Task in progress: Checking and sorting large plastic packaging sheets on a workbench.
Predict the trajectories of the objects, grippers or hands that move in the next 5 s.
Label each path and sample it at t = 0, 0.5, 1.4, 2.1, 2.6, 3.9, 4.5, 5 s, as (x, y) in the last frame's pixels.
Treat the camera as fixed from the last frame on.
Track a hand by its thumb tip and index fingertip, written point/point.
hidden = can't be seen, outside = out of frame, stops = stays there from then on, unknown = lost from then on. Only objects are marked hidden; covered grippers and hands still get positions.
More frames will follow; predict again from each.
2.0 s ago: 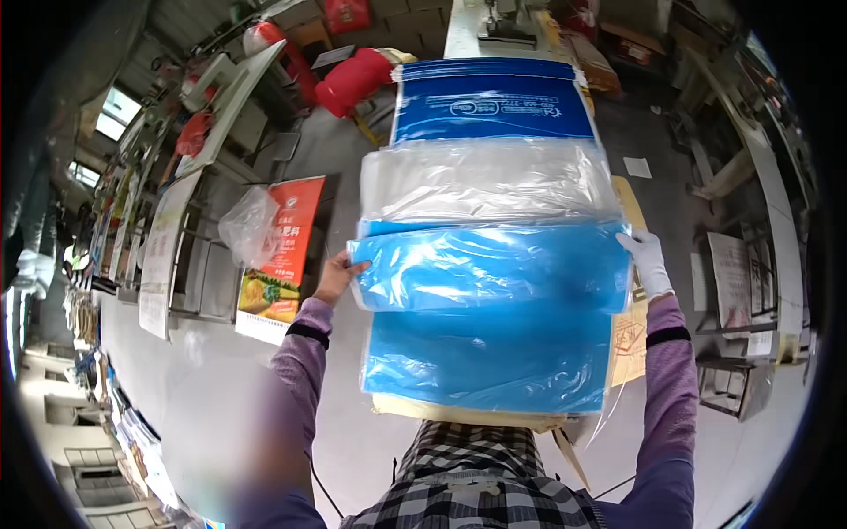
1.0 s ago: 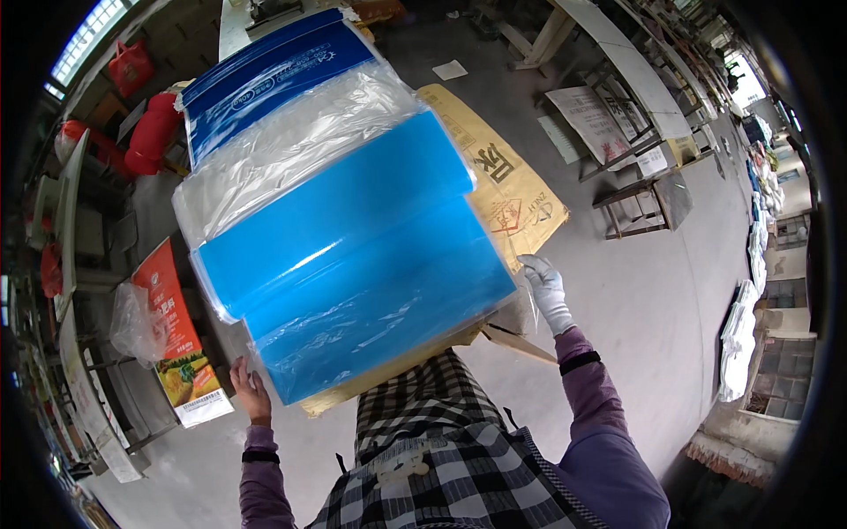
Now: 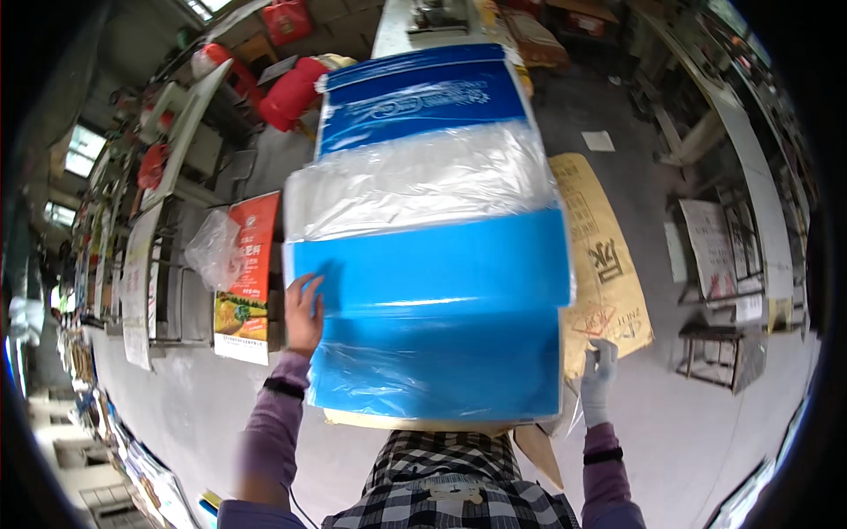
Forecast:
clear plastic bag: hidden (409, 187) (411, 184) (434, 337) (415, 292) (473, 432) (436, 407) (467, 426)
blue plastic sheet: (430, 264) (430, 264) (430, 264) (418, 306) (424, 367) (423, 382) (422, 373) (445, 380)
left hand: (319, 297)/(320, 278) (321, 244)/(317, 238) (334, 210)/(326, 206) (332, 394)/(342, 374) (401, 243)/(390, 189) (381, 455)/(377, 450) (377, 403)/(354, 410) (424, 415)/(398, 426)
right hand: (591, 353)/(594, 344) (574, 402)/(572, 396) (444, 394)/(439, 393) (440, 381)/(417, 359) (436, 416)/(430, 397) (457, 482)/(443, 437) (447, 447)/(447, 445) (457, 431)/(504, 405)

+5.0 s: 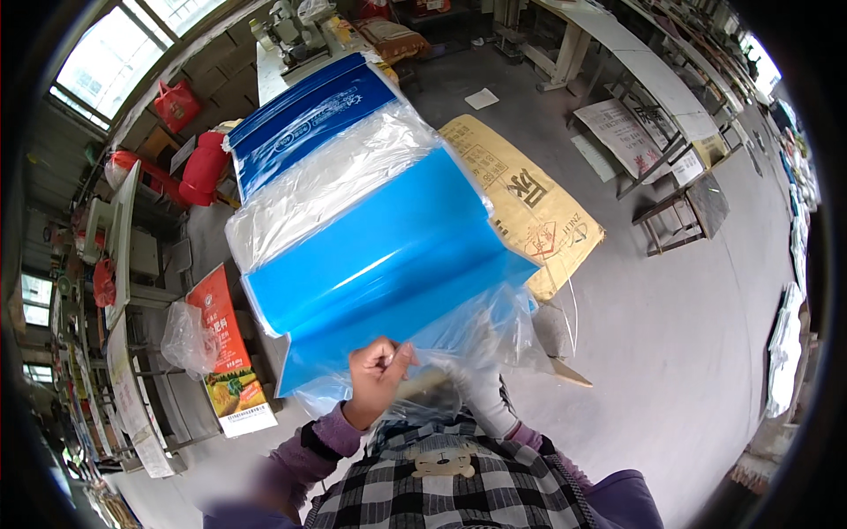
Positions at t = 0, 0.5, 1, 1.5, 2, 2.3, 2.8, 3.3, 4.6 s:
clear plastic bag: (450, 346) (455, 335) (453, 336) (462, 319) (448, 300) (437, 305) (438, 307) (418, 329) (378, 332)
blue plastic sheet: (410, 317) (422, 313) (446, 315) (434, 313) (433, 299) (427, 303) (419, 301) (401, 320) (372, 324)
left hand: (401, 344)/(385, 367) (420, 351)/(438, 322) (469, 294)/(476, 282) (469, 274)/(477, 270) (457, 259)/(461, 265) (448, 242)/(455, 237) (459, 254)/(459, 236) (378, 328)/(378, 299) (283, 370)/(286, 366)
right hand: (447, 362)/(478, 323) (518, 318)/(523, 306) (504, 335)/(522, 294) (523, 281)/(519, 278) (493, 246)/(488, 242) (496, 283)/(500, 277) (491, 275)/(496, 263) (511, 261)/(503, 253) (540, 240)/(535, 236)

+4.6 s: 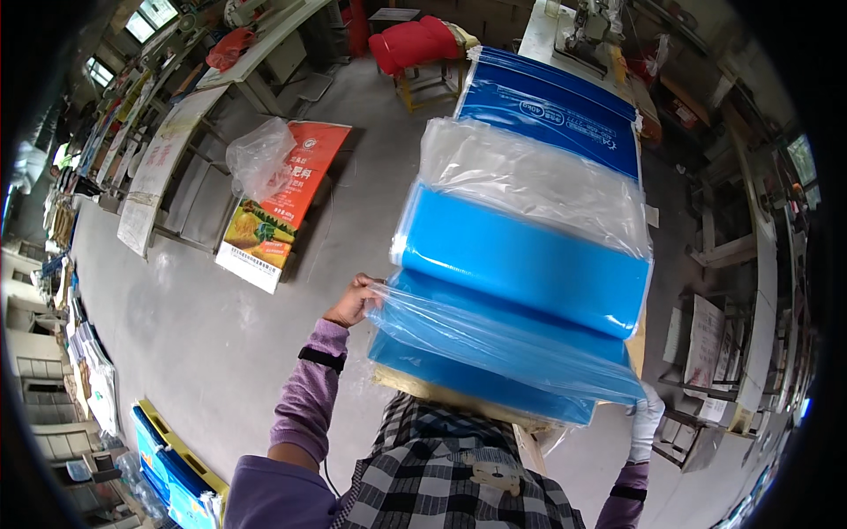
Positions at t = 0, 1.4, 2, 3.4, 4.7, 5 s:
clear plastic bag: (496, 346) (492, 327) (466, 332) (495, 376) (538, 369) (537, 368)
blue plastic sheet: (500, 337) (498, 324) (474, 332) (502, 364) (540, 361) (539, 361)
left hand: (377, 293)/(385, 293) (399, 248)/(409, 257) (413, 275)/(426, 285) (436, 364)/(450, 361) (580, 408)/(579, 403) (591, 416)/(586, 405)
right hand: (641, 390)/(637, 382) (471, 333)/(491, 274) (444, 271)/(452, 279) (503, 396)/(502, 379) (609, 355)/(605, 362) (612, 356)/(608, 361)

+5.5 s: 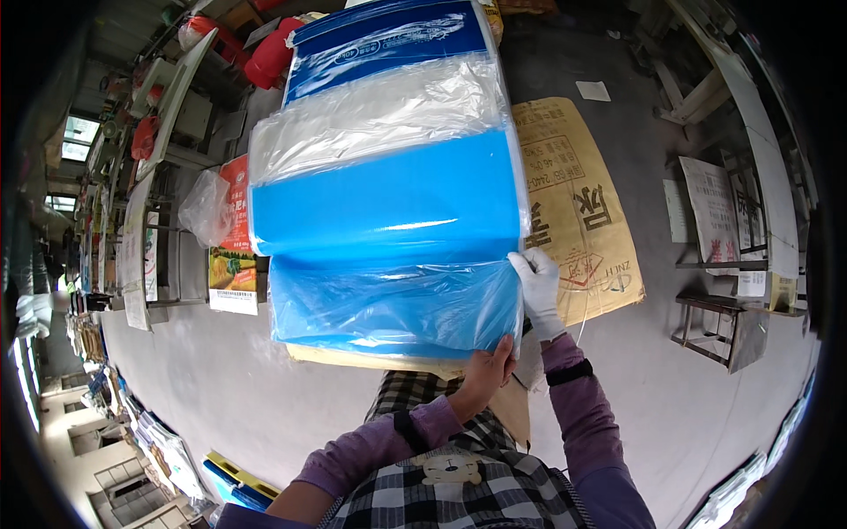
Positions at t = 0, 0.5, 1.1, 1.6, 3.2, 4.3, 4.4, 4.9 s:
blue plastic sheet: (394, 300) (390, 303) (388, 302) (382, 303) (370, 295) (370, 295) (370, 295) hidden
clear plastic bag: hidden hidden hidden hidden (334, 126) (289, 133) (297, 170) (346, 323)
blue plastic sheet: (386, 198) (386, 198) (386, 198) (386, 198) (386, 198) (386, 198) (386, 198) (365, 292)
left hand: (507, 334)/(508, 358) (520, 353)/(523, 368) (361, 326)/(374, 321) (283, 328)/(281, 324) (280, 169)/(273, 164) (271, 183)/(275, 177) (283, 253)/(286, 253) (180, 317)/(183, 323)
right hand: (511, 256)/(518, 270) (520, 308)/(510, 321) (522, 309)/(518, 307) (521, 318)/(520, 312) (446, 320)/(445, 305) (399, 315)/(409, 296) (353, 274)/(358, 254) (357, 315)/(355, 308)

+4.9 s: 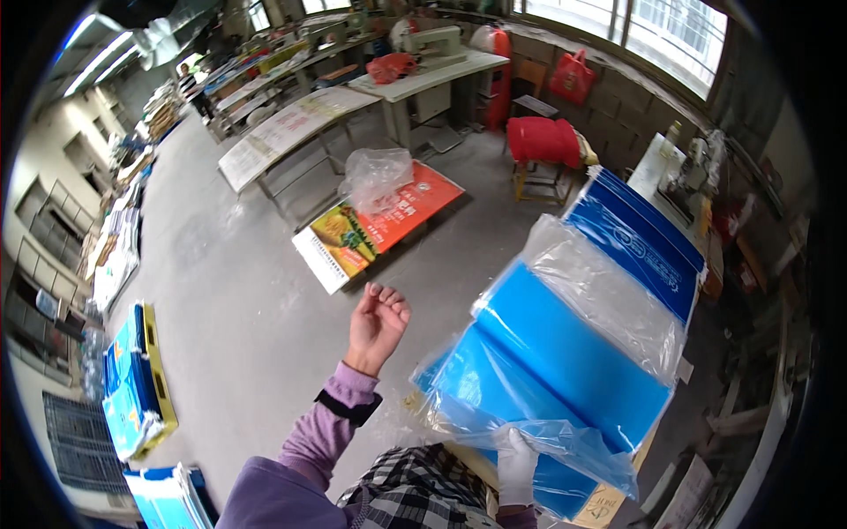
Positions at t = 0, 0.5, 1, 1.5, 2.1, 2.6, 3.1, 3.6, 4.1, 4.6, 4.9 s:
clear plastic bag: (516, 434) (491, 449) (499, 451) (505, 448) (502, 431) (488, 451) (465, 479) stops
left hand: (371, 283)/(374, 295) (358, 311)/(359, 324) (382, 323)/(383, 337) (434, 356)/(430, 369) (479, 372)/(478, 379) (470, 382)/(465, 392) (493, 377)/(511, 379) (492, 371)/(495, 366) (487, 359)/(504, 355) (424, 307)/(434, 302) (462, 326)/(474, 323)
right hand: (516, 431)/(517, 423) (502, 440)/(502, 431) (497, 442)/(497, 433) (489, 444)/(490, 433) (517, 413)/(512, 402) unknown

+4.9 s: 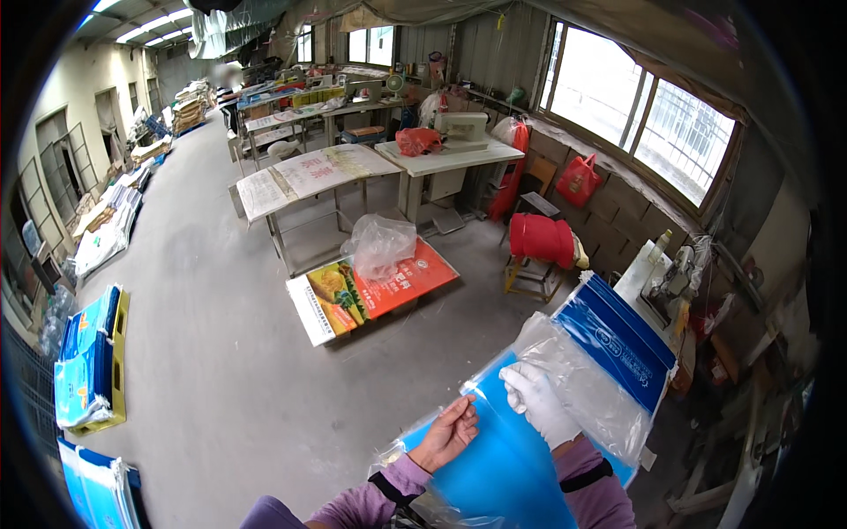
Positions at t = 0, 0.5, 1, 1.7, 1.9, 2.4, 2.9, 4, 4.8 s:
clear plastic bag: (450, 513) (450, 513) (450, 513) (450, 513) (450, 513) (450, 513) (450, 513) outside outside
left hand: (462, 400)/(472, 399) (486, 409)/(482, 421) (487, 415)/(500, 409) (388, 369)/(410, 373) (362, 358)/(381, 370) (377, 363)/(389, 374) (364, 345)/(373, 358) outside/(485, 519) outside
right hand: (507, 372)/(502, 377) (478, 373)/(467, 389) (501, 368)/(493, 386) (496, 381)/(480, 372) (491, 408)/(480, 401) (492, 433)/(484, 429) (482, 444)/(468, 436) outside outside

